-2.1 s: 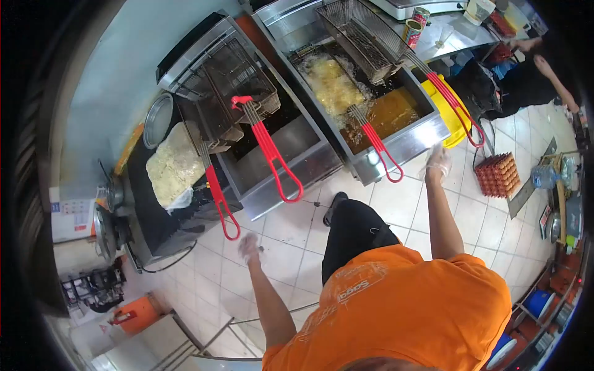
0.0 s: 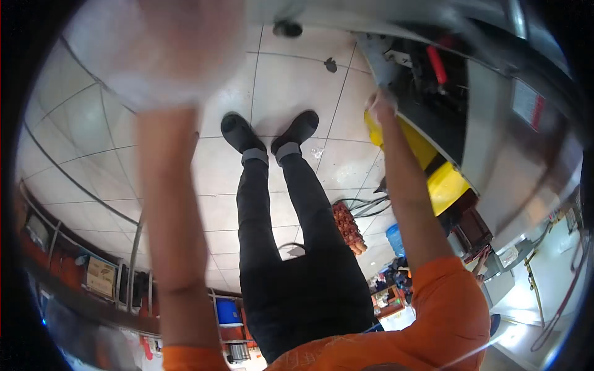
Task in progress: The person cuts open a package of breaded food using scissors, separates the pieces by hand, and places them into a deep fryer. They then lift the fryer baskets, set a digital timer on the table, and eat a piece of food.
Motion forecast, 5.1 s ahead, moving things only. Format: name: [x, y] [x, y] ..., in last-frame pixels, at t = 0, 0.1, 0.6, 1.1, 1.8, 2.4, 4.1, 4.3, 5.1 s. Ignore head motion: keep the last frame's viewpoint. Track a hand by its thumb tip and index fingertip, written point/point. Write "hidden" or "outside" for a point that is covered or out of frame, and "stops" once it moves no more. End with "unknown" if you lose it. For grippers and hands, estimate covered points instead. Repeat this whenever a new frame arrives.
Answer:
stainless steel fryer cabinet door: [418, 19] [418, 19] [418, 19] [418, 19] [406, 109] hidden hidden hidden hidden
left hand: outside outside outside outside [312, 265]/[290, 214] unknown
right hand: [374, 90]/[379, 87] [380, 78]/[388, 73] [410, 60]/[404, 58] [407, 59]/[404, 59] [380, 207]/[375, 172] unknown

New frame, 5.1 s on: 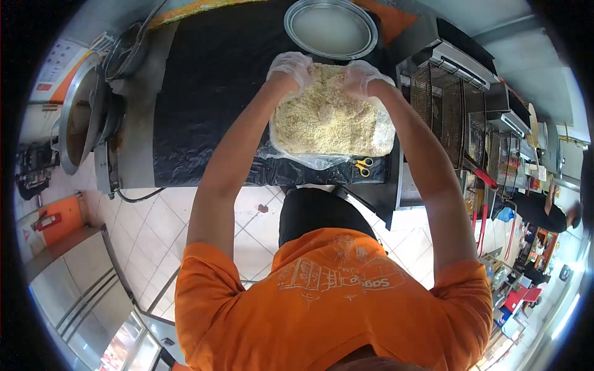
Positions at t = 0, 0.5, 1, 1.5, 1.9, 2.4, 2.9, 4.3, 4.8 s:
bunch of breaded food pieces: [325, 79] [320, 74] [318, 78] [324, 77] [325, 77] [327, 78] [327, 87] [499, 147] [475, 147]
left hand: [307, 71]/[304, 67] [312, 68]/[309, 48] [304, 75]/[299, 55] [302, 78]/[296, 69] [304, 84]/[300, 71] [301, 80]/[298, 70] [311, 83]/[306, 77] [505, 146]/[504, 137] [498, 144]/[496, 139]
right hand: [348, 87]/[346, 79] [342, 79]/[344, 76] [339, 84]/[332, 76] [345, 86]/[340, 77] [335, 84]/[334, 72] [335, 85]/[335, 75] [361, 85]/[355, 74] [496, 160]/[493, 157] [495, 160]/[493, 155]

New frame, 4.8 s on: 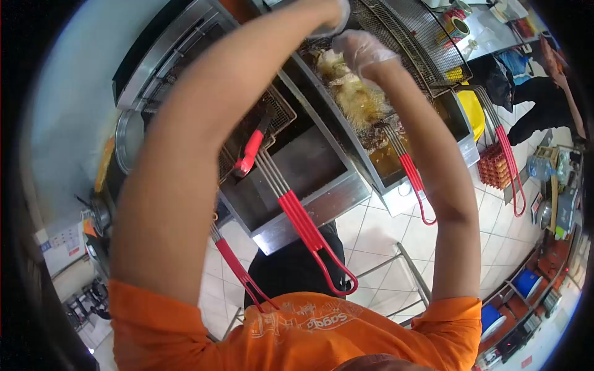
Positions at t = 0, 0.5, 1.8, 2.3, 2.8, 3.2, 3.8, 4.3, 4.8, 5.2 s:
breaded food piece: hidden hidden hidden hidden [134, 192] [128, 197] [133, 200] [102, 203] [173, 75] [363, 115]

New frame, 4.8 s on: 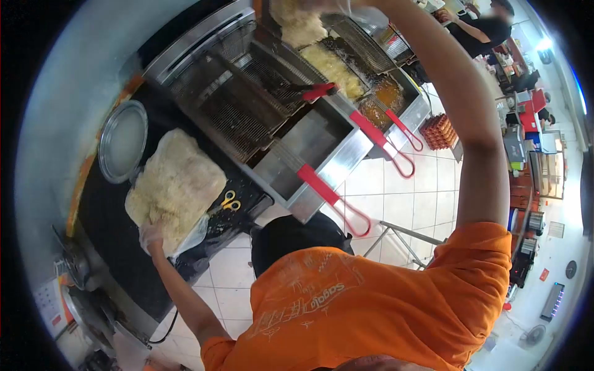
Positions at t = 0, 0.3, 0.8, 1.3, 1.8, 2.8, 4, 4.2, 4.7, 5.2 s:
wire fryer basket with red handle: [367, 42] [367, 42] [367, 42] [367, 42] [374, 34] [362, 62] hidden hidden hidden hidden
breaded food piece: [299, 22] [361, 85] [361, 85] [361, 85] [361, 85] hidden hidden hidden hidden hidden
left hand: [159, 215]/[150, 218] [156, 220]/[147, 223] [155, 222]/[149, 225] [156, 220]/[148, 223] [151, 227]/[147, 228] [141, 217]/[137, 216] [136, 212]/[130, 201] [136, 213]/[129, 203] [134, 215]/[128, 199] [129, 219]/[127, 214]
right hand: [316, 5]/[322, 5] [353, 59]/[353, 60] [356, 75]/[356, 71] [423, 66]/[431, 60] [425, 70]/[428, 73] [408, 59]/[408, 52] [161, 201]/[158, 190] [166, 197]/[167, 191] [162, 203]/[164, 194] [151, 196]/[155, 191]

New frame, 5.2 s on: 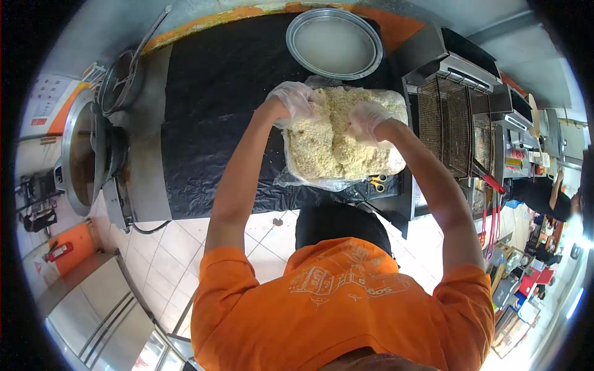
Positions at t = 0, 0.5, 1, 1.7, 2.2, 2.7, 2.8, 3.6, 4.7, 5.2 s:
bunch of breaded food pieces: hidden [318, 97] [319, 94] [319, 96] [323, 96] [320, 99] [320, 99] [344, 102] [439, 108] [482, 152]
left hand: [307, 114]/[304, 105] [310, 110]/[310, 101] [306, 107]/[307, 100] [305, 106]/[302, 99] [311, 108]/[312, 99] [309, 113]/[307, 102] [307, 110]/[305, 100] [321, 120]/[320, 109] [437, 114]/[431, 83] unknown
right hand: [357, 124]/[361, 123] [343, 103]/[330, 89] [338, 105]/[335, 89] [339, 111]/[329, 88] [345, 107]/[340, 93] [336, 109]/[336, 95] [333, 113]/[332, 96] [359, 113]/[355, 91] [480, 121]/[475, 96] unknown

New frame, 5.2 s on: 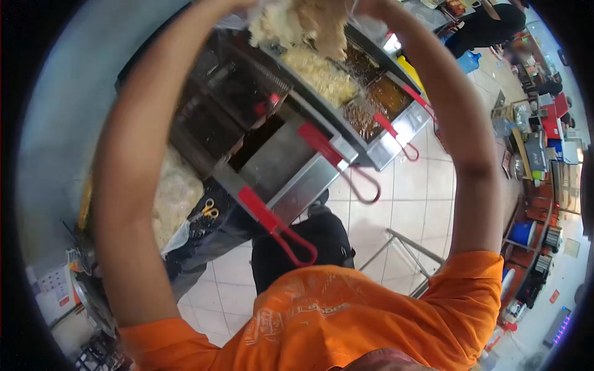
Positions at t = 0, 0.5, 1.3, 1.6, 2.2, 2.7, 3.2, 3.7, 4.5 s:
bunch of breaded food pieces: [252, 82] [359, 55] [346, 55] [346, 55] hidden hidden hidden hidden hidden

